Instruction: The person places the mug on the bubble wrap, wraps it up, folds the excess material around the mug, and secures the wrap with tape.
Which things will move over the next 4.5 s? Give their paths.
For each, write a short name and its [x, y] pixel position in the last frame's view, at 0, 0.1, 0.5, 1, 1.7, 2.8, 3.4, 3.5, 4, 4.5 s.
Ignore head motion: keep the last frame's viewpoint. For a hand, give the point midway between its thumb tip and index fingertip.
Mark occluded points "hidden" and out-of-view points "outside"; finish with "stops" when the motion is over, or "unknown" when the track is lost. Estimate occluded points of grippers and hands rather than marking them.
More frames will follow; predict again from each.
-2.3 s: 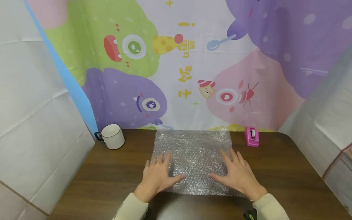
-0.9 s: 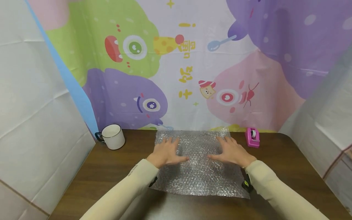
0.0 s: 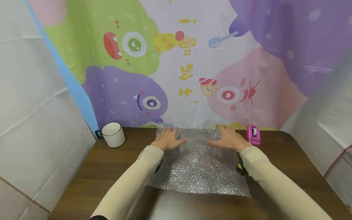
left hand: [180, 132] [180, 131] [179, 131] [179, 131] [177, 136] stops
right hand: [209, 132] [208, 132] [205, 132] [204, 133] [204, 139] stops

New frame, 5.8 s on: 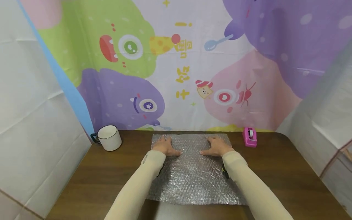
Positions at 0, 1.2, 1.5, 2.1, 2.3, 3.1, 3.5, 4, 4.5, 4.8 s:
clear bubble wrap sheet: [192, 168] [192, 176] [192, 178] [192, 181] stops
left hand: [173, 143] [173, 149] [172, 150] [173, 153] [173, 154] unknown
right hand: [201, 144] [202, 150] [202, 152] [203, 154] [203, 155] [203, 154] [204, 153] stops

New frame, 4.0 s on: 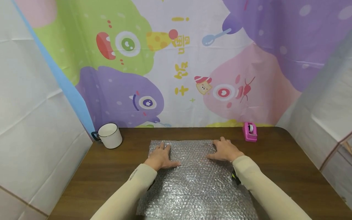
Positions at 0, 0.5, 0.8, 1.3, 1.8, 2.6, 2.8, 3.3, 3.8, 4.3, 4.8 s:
left hand: [173, 152] [173, 151] [174, 152] [173, 152] [169, 149] [149, 143] [142, 140] [126, 133] [119, 131] stops

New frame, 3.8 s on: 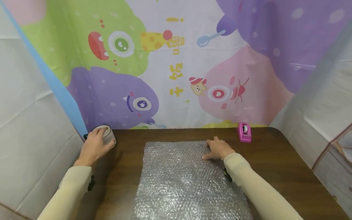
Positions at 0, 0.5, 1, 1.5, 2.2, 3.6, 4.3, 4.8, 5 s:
white mug with black handle: [104, 137] [103, 138] [104, 138] [104, 138] [104, 138] [112, 144] [120, 145] [124, 145] [125, 144]
left hand: [113, 133] [113, 132] [111, 133] [110, 138] [110, 140] [117, 145] [123, 145] [127, 146] [128, 145]

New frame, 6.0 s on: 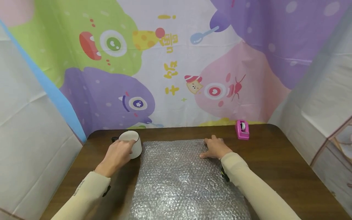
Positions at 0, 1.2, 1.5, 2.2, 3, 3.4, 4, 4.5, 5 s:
white mug with black handle: [130, 145] [139, 145] [141, 145] [146, 146] [152, 148] [156, 150] [164, 154] [167, 156] [168, 156]
left hand: [133, 146] [139, 147] [142, 148] [147, 149] [152, 151] [156, 154] [163, 158] stops

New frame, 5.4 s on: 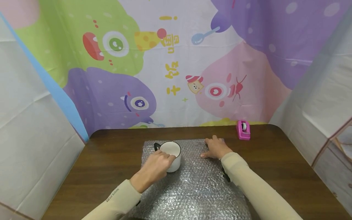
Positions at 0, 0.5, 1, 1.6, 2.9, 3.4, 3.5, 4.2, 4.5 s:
left hand: [166, 159] [165, 160] [171, 158] [167, 142] [156, 142] [157, 145] stops

